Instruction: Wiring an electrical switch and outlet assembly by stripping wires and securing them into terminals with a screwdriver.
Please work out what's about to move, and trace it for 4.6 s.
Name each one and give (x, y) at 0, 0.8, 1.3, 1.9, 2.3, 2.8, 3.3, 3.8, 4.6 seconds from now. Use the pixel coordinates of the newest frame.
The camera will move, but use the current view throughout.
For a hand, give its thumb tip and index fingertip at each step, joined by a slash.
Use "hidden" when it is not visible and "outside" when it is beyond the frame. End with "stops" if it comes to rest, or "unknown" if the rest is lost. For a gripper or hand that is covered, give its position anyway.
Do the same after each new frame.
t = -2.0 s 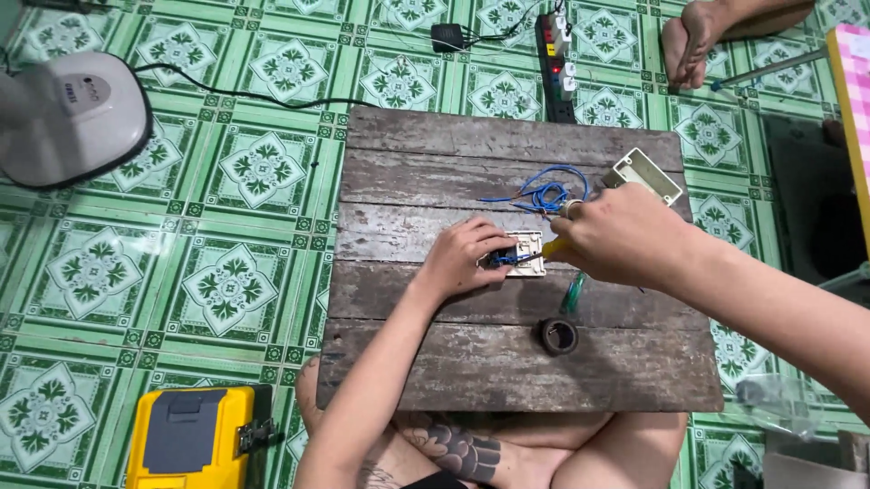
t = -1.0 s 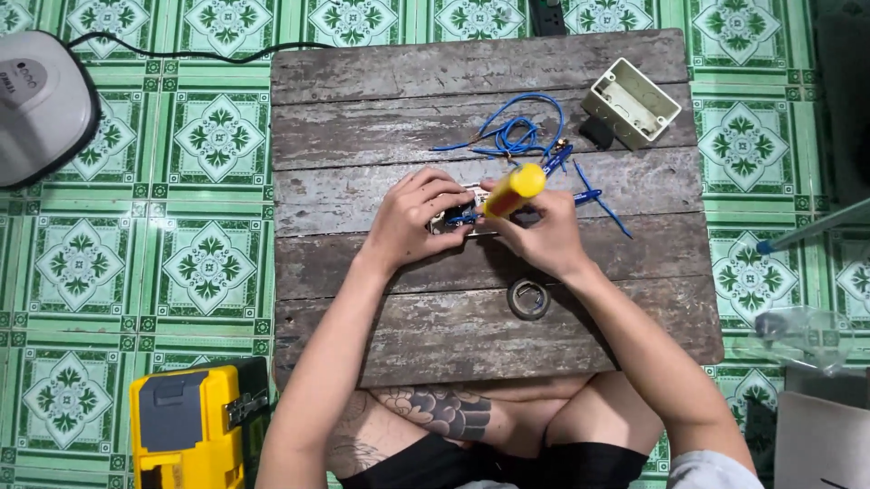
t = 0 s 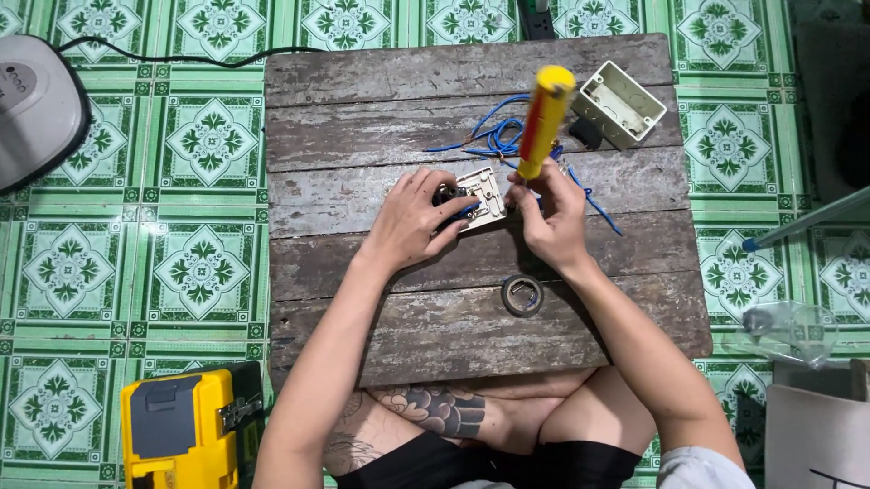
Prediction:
white switch and outlet plate: (472, 201) (474, 217) (476, 224) (466, 221) (448, 226) (439, 231) (442, 231) (456, 227) (467, 222)
blue-handled wire cutters: (556, 153) (556, 153) (556, 153) (553, 200) (420, 263) (384, 272) (449, 253) (531, 219) (610, 228)
left hand: (467, 217)/(471, 199) (467, 216)/(471, 194) (465, 215)/(469, 192) (464, 211)/(463, 188) (458, 206)/(457, 187) (456, 207)/(455, 189) (459, 209)/(457, 190) (462, 212)/(466, 191) (465, 217)/(467, 197)
right hand: (516, 182)/(508, 182) (583, 148)/(580, 144) (568, 171)/(559, 161) (566, 210)/(561, 172) (509, 254)/(497, 215) (500, 257)/(494, 225) (539, 235)/(535, 205) (570, 220)/(568, 177) (578, 217)/(569, 184)

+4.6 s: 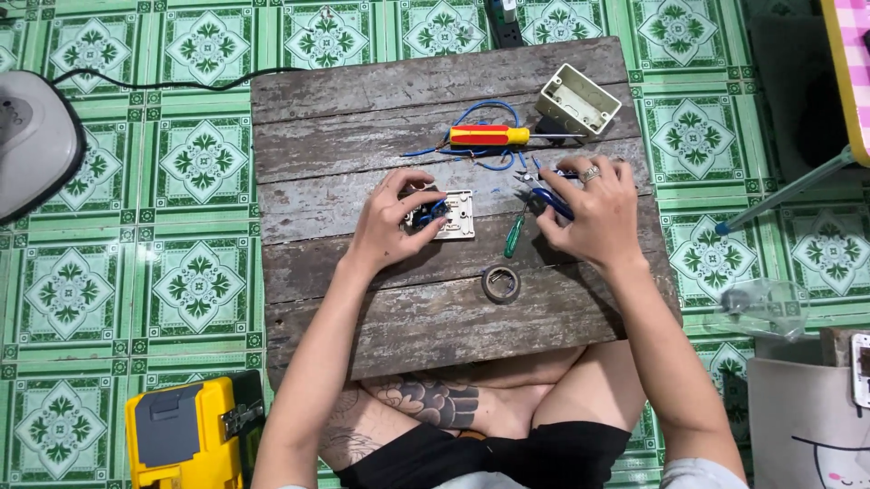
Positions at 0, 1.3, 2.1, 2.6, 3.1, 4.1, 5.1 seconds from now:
white switch and outlet plate: (442, 215) (460, 222) stops
blue-handled wire cutters: (545, 196) (565, 176) (492, 187) (513, 179) (501, 201) (524, 173) (496, 196)
short copper wire piece: hidden hidden (417, 193) (447, 184) (451, 195) (442, 181) (447, 186)
left hand: (445, 214)/(445, 195) (497, 138)/(493, 135) (415, 186)/(417, 182) (446, 182)/(448, 182) (439, 182)/(444, 182) (431, 175)/(434, 169) (437, 182)/(439, 172)
right hand: (554, 208)/(542, 176) (560, 189)/(566, 157) (505, 201)/(480, 175) (528, 190)/(505, 165) (513, 211)/(487, 192) (513, 177)/(506, 144) (490, 207)/(484, 166)

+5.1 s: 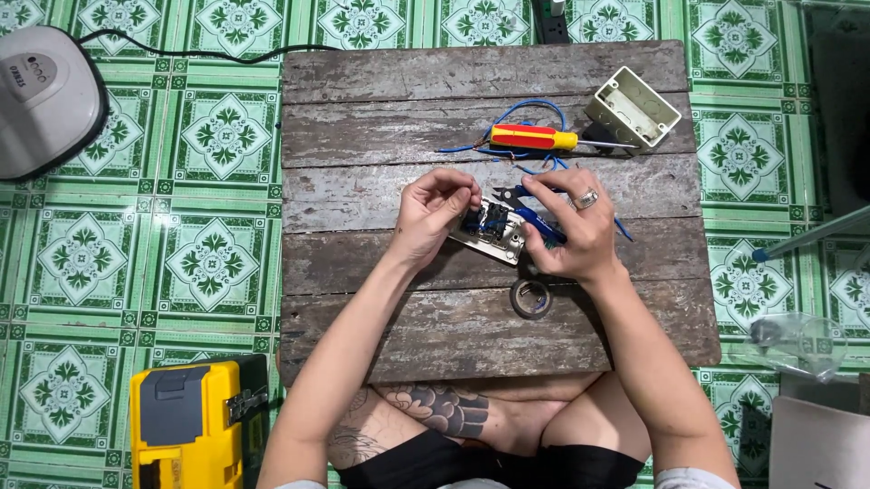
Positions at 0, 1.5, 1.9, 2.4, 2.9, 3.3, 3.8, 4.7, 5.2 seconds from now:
left hand: (468, 188)/(471, 178) (484, 203)/(478, 198) (475, 197)/(476, 188) (479, 200)/(479, 193) (482, 203)/(480, 192) (482, 203)/(480, 192) (483, 201)/(483, 184) (496, 254)/(506, 205) (498, 250)/(501, 208)
right hand: (522, 222)/(521, 179) (517, 231)/(513, 194) (518, 229)/(515, 190) (518, 229)/(515, 191) (517, 231)/(511, 195) (517, 230)/(511, 196) (520, 228)/(512, 196) (534, 215)/(524, 184) (537, 208)/(529, 178)

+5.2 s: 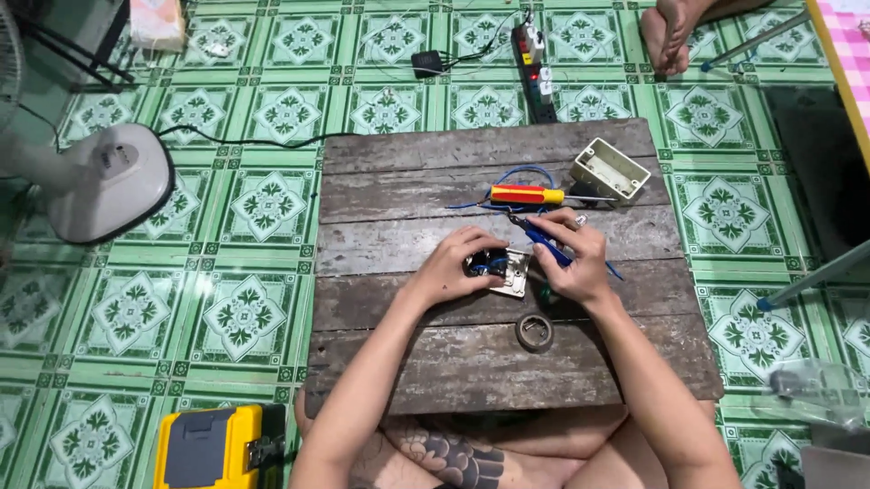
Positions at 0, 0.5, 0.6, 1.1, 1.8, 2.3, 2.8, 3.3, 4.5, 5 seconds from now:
blue-handled wire cutters: (542, 239) (552, 242) (555, 238) (565, 234) (543, 265) (535, 275) (533, 278) (532, 276) (552, 267) (539, 271)
left hand: (505, 283)/(506, 247) (505, 274)/(508, 247) (503, 273)/(507, 247) (500, 270)/(500, 238) (489, 284)/(490, 235) (491, 281)/(490, 235) (483, 271)/(491, 233) (483, 272)/(493, 230) (500, 258)/(500, 252) (491, 276)/(503, 234)
right hand: (535, 242)/(527, 218) (542, 239)/(536, 212) (542, 238)/(537, 211) (553, 234)/(551, 208) (539, 274)/(533, 254) (531, 281)/(530, 264) (529, 281)/(529, 265) (531, 280)/(529, 265) (547, 277)/(538, 258) (537, 279)/(535, 262)

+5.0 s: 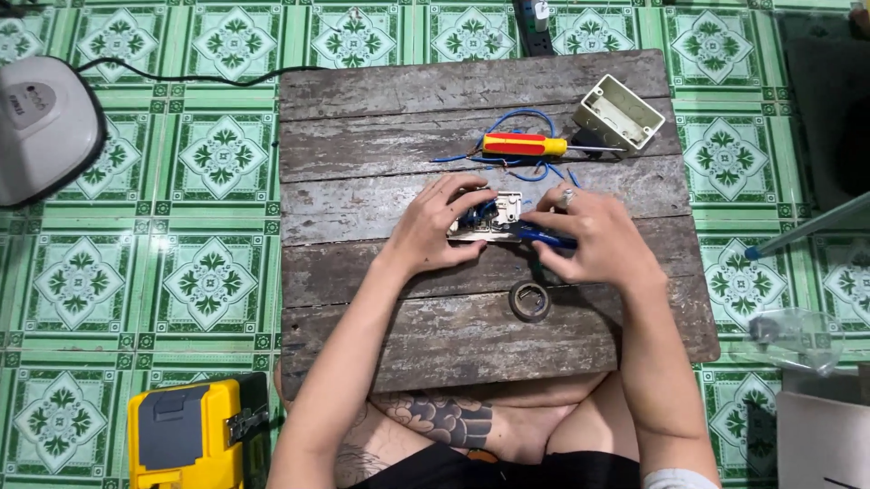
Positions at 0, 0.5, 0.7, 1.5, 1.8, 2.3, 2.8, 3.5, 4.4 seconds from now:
blue-handled wire cutters: (538, 235) (528, 241) (528, 240) (520, 238) (525, 241) (569, 194) (561, 177) (590, 170) (606, 199)
left hand: (484, 240)/(498, 194) (489, 240)/(486, 197) (493, 235)/(474, 224) (488, 235)/(484, 226) (489, 236)/(485, 226) (489, 233)/(478, 226) (493, 235)/(489, 220) (487, 247)/(490, 183) (491, 235)/(485, 201)
right hand: (536, 244)/(533, 224) (525, 246)/(525, 227) (524, 245)/(525, 224) (524, 244)/(522, 222) (524, 246)/(522, 222) (561, 200)/(565, 170) (551, 181)/(561, 138) (584, 180)/(593, 148) (531, 207)/(522, 203)

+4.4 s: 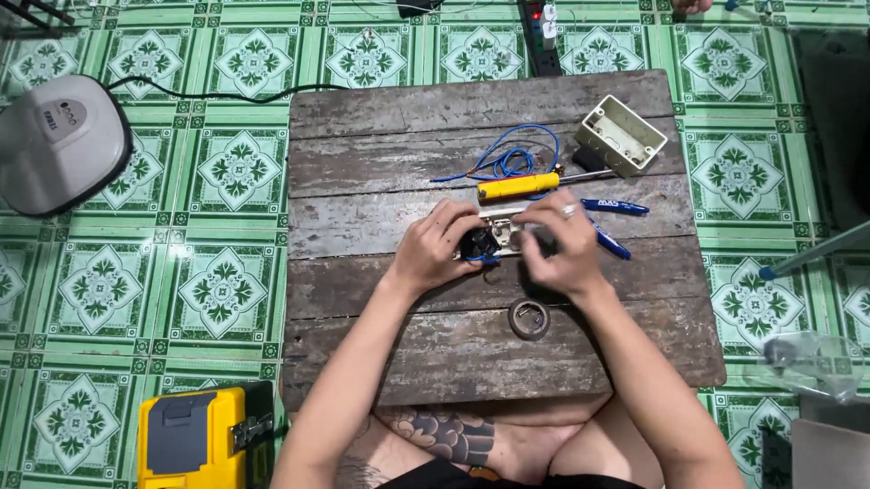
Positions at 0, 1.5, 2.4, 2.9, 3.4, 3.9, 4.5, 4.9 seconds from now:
left hand: (488, 253)/(482, 221) (483, 246)/(487, 208) (501, 245)/(499, 211) (499, 240)/(503, 205) (493, 236)/(498, 204) (498, 236)/(496, 205) (509, 252)/(504, 197) (498, 252)/(490, 204)
right hand: (526, 227)/(518, 223) (512, 241)/(516, 212) (514, 225)/(520, 207) (511, 217)/(518, 203) (502, 233)/(515, 192) (504, 231)/(519, 195) (513, 226)/(520, 193) (519, 221)/(523, 181)

